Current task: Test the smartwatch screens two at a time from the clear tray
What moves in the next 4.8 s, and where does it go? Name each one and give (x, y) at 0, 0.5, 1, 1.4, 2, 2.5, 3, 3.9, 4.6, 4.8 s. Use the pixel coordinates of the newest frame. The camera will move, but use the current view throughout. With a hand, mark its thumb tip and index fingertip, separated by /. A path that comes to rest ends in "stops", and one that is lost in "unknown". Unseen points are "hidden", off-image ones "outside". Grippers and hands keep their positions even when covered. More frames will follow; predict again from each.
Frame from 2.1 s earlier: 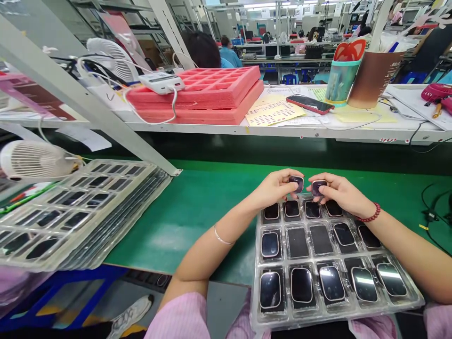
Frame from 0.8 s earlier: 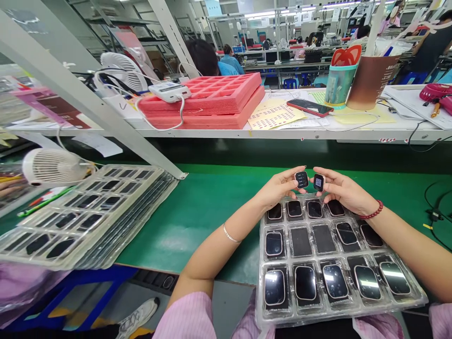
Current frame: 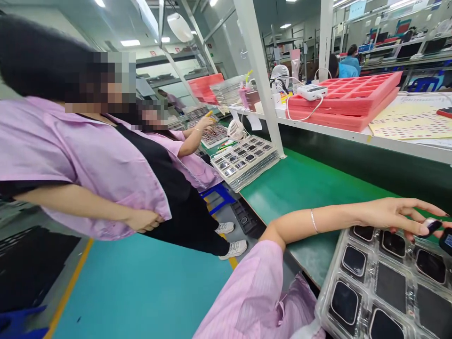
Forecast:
clear plastic tray of smartwatches: (417, 301) (417, 301) (417, 301) (417, 301) (441, 318) (432, 282) (437, 274) stops
square smartwatch: (432, 227) (428, 228) (413, 222) (411, 228) (398, 246) stops
square smartwatch: (450, 237) (444, 239) outside outside (430, 258) stops
left hand: (426, 234)/(448, 223) (440, 236)/(441, 217) (424, 236)/(433, 219) (429, 239)/(424, 236) (377, 312)/(392, 296) (353, 300)/(389, 295) (383, 284)/(401, 266) outside outside outside

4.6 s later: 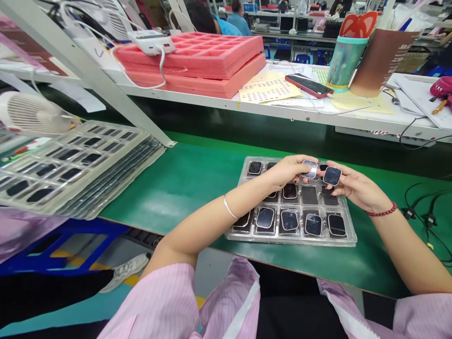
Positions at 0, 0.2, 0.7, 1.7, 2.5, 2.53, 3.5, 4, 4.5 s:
square pink smartwatch: (309, 169) (317, 173) (313, 175) (304, 163) (304, 166) (304, 166) (303, 165) (301, 163) (306, 164)
square pink smartwatch: (332, 175) (335, 177) (332, 178) (323, 165) (323, 171) stops
left hand: (314, 170)/(319, 163) (320, 176)/(326, 162) (311, 183)/(322, 170) (303, 170)/(311, 159) (305, 168)/(310, 165) (305, 168)/(311, 165) (306, 170)/(309, 164) (304, 171)/(309, 159) (306, 169)/(312, 159)
right hand: (337, 176)/(326, 164) (338, 180)/(327, 168) (333, 179)/(325, 168) (321, 171)/(318, 159) (318, 171)/(314, 166) (318, 171)/(314, 166) (320, 172)/(315, 164) stops

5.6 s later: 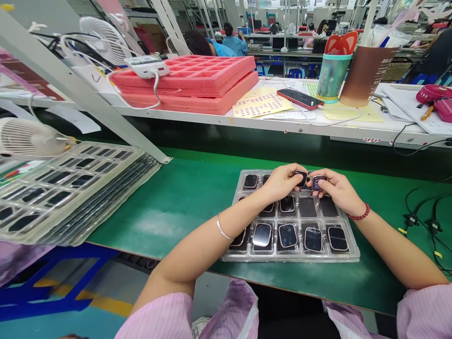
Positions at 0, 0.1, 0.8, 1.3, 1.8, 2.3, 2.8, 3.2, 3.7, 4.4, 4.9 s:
left hand: (303, 177)/(308, 176) (303, 177)/(308, 176) (299, 181)/(305, 171) (298, 181)/(304, 169) (298, 181)/(304, 167) (298, 182)/(307, 168) (298, 183)/(307, 167) (298, 183)/(307, 167) (295, 184)/(308, 167) (296, 185)/(308, 170) (301, 184)/(307, 172)
right hand: (315, 182)/(309, 177) (315, 182)/(309, 177) (315, 183)/(309, 171) (315, 184)/(309, 172) (315, 185)/(309, 172) (317, 184)/(310, 171) (316, 186)/(309, 171) (317, 182)/(310, 171) (316, 184)/(310, 169) (317, 187)/(310, 166) (312, 184)/(310, 174)

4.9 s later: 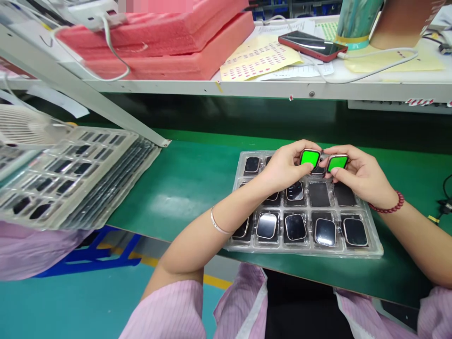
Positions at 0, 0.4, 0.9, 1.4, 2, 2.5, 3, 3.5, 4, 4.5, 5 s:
left hand: (312, 168)/(321, 153) (312, 166)/(319, 150) (320, 154)/(318, 154) (315, 157)/(319, 149) (309, 164)/(316, 146) (313, 149)/(320, 150) (311, 154)/(321, 141) (310, 162)/(321, 141) (306, 166)/(321, 140) (313, 166)/(318, 138) (311, 163)/(318, 145)
right hand: (328, 169)/(324, 155) (329, 170)/(325, 155) (336, 161)/(323, 159) (330, 167)/(325, 160) (328, 173)/(325, 154) (331, 168)/(323, 158) (331, 169)/(328, 163) (328, 172)/(325, 155) (329, 172)/(326, 153) (329, 174)/(325, 152) (332, 169)/(325, 151)

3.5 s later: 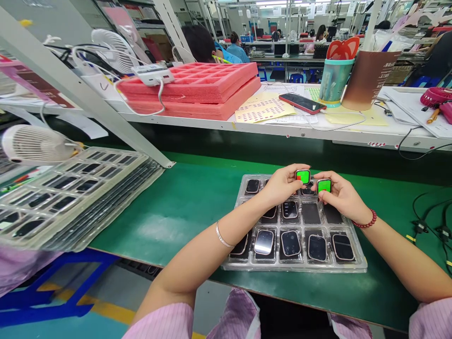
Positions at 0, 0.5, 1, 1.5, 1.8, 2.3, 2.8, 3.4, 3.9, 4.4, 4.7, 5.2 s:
square pink smartwatch: (303, 176) (302, 177) (301, 176) (299, 177) (300, 176) (300, 173) (299, 165) (304, 178) stops
square pink smartwatch: (323, 186) (322, 184) (322, 184) (322, 184) (321, 184) (323, 180) (335, 169) (326, 184) stops
left hand: (302, 185)/(311, 168) (299, 188)/(311, 167) (304, 187)/(308, 166) (303, 185)/(308, 171) (302, 187)/(308, 169) (306, 187)/(307, 163) (292, 156)/(311, 171) (305, 186)/(312, 171) (304, 187)/(312, 172) (302, 189)/(313, 174) (305, 187)/(313, 175) (305, 185)/(311, 174)
right hand: (317, 193)/(314, 179) (317, 193)/(314, 177) (317, 194)/(314, 177) (319, 190)/(313, 176) (319, 193)/(313, 174) (317, 191)/(317, 166) (344, 162)/(320, 173) (319, 192)/(316, 179) (319, 193)/(315, 182) stops

